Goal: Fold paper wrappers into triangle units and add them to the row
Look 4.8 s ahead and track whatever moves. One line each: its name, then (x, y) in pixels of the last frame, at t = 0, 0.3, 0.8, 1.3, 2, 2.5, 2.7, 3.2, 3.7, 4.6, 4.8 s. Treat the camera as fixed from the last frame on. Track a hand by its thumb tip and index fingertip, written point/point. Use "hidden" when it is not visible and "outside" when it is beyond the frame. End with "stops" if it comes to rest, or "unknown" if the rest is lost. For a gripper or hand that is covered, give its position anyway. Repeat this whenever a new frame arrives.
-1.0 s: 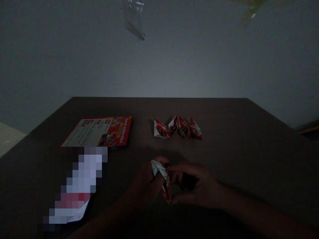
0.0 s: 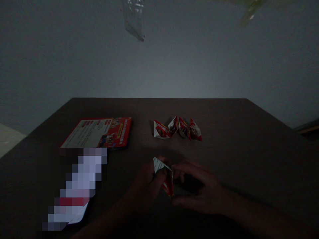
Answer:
red and white folded paper wrapper: (165, 175) (167, 175) (171, 179) (171, 178) (174, 178) (172, 178) (172, 179) (173, 180) (172, 177) (167, 173) (167, 173)
left hand: (165, 168)/(172, 167) (164, 170)/(168, 172) (167, 175)/(177, 178) (165, 173)/(173, 177) (169, 172)/(180, 175) (177, 195)/(180, 180) (180, 198)/(180, 181) (179, 192)/(178, 188) (180, 186)/(176, 191) (172, 176)/(175, 171) (173, 176)/(174, 178)
right hand: (175, 210)/(172, 169) (175, 203)/(173, 164) (176, 208)/(176, 163) (176, 206)/(174, 163) (180, 203)/(175, 163) (181, 199)/(175, 164) (181, 198)/(175, 164) (181, 195)/(173, 173) (183, 181)/(176, 170) (181, 173)/(172, 167) (180, 174)/(171, 167)

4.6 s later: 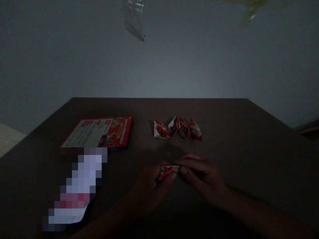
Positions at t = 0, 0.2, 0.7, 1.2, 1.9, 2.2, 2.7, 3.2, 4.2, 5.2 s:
red and white folded paper wrapper: (168, 171) (168, 171) (168, 171) (168, 172) (169, 174) (170, 176) (170, 177) (173, 177) (177, 172) (178, 177)
left hand: (173, 174)/(176, 170) (174, 174)/(175, 176) (173, 174)/(172, 182) (174, 176)/(171, 185) (176, 179)/(173, 183) (177, 179)/(175, 184) (177, 180)/(174, 186) (178, 179)/(175, 182) (176, 178)/(173, 189) (172, 175)/(172, 188)
right hand: (182, 171)/(173, 164) (181, 172)/(172, 165) (181, 175)/(174, 168) (181, 174)/(177, 172) (183, 173)/(183, 178) (181, 174)/(182, 179) (181, 176)/(183, 181) (181, 172)/(183, 179) (187, 165)/(188, 172) (187, 171)/(188, 182)

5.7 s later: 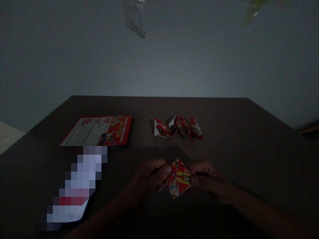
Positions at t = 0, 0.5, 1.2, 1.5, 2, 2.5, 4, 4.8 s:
red and white folded paper wrapper: (178, 178) (181, 181) (176, 186) (176, 188) (174, 177) (177, 174) (178, 188) (178, 196)
left hand: (172, 166)/(169, 182) (174, 168)/(171, 184) (182, 184)/(174, 197) (182, 184)/(180, 204) (186, 193)/(178, 201) (179, 178)/(173, 202) (175, 173)/(166, 189) (178, 177)/(171, 193)
right hand: (191, 180)/(190, 193) (191, 183)/(186, 199) (184, 189)/(185, 204) (186, 190)/(181, 208) (184, 184)/(186, 201) (185, 177)/(187, 193) (184, 190)/(194, 203) (184, 189)/(192, 205)

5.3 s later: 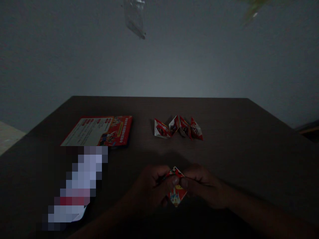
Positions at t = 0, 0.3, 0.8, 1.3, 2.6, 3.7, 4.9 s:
red and white folded paper wrapper: (176, 188) (175, 174) (173, 174) (173, 181) (175, 180) (170, 162) (169, 161)
left hand: (180, 180)/(177, 190) (178, 177)/(177, 182) (171, 168)/(170, 176) (169, 169)/(170, 176) (164, 165)/(166, 173) (148, 154)/(151, 157) (151, 158)/(150, 163)
right hand: (182, 184)/(186, 201) (183, 174)/(185, 190) (178, 182)/(174, 189) (177, 176)/(177, 182) (183, 166)/(181, 172) (192, 156)/(191, 159) (185, 155)/(187, 159)

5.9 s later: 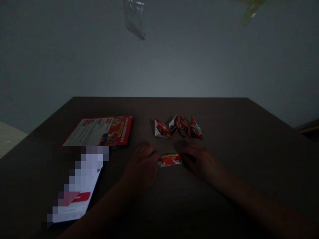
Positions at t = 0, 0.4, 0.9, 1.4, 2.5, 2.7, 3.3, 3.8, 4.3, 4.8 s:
red and white folded paper wrapper: (170, 159) (171, 160) (168, 162) (176, 170) (178, 176) (179, 176) (178, 174) (181, 174) (178, 176) (176, 171)
left hand: (155, 162)/(161, 162) (164, 167)/(166, 159) (163, 165)/(165, 164) (169, 173)/(171, 171) (174, 178)/(178, 176) (175, 178)/(179, 177) (176, 177)/(178, 175) (176, 176)/(177, 176) (176, 178)/(175, 182) (171, 170)/(172, 175)
right hand: (185, 156)/(178, 156) (183, 164)/(179, 159) (179, 168)/(175, 165) (178, 174)/(177, 174) (180, 178)/(179, 177) (180, 178)/(179, 179) (180, 178)/(179, 178) (182, 180)/(178, 179) (182, 176)/(179, 178) (181, 169)/(176, 173)

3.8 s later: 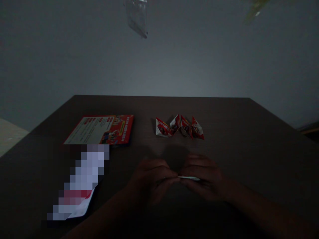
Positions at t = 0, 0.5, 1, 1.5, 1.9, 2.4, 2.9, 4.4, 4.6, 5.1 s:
red and white folded paper wrapper: (182, 177) (179, 178) (177, 173) (177, 172) (179, 174) (178, 175) (175, 173) (176, 172) (176, 171) (180, 175)
left hand: (177, 179)/(178, 179) (177, 180)/(176, 184) (172, 173)/(173, 177) (171, 170)/(171, 176) (172, 172)/(169, 181) (174, 178)/(171, 184) (175, 185)/(174, 167) (171, 177)/(172, 155) (171, 173)/(173, 162) (172, 172)/(173, 175)
right hand: (183, 183)/(180, 182) (184, 179)/(181, 181) (182, 171)/(178, 175) (184, 167)/(180, 172) (186, 169)/(186, 179) (184, 171)/(189, 182) (183, 169)/(187, 179) (181, 170)/(179, 174) (181, 170)/(178, 172) (183, 169)/(181, 172)

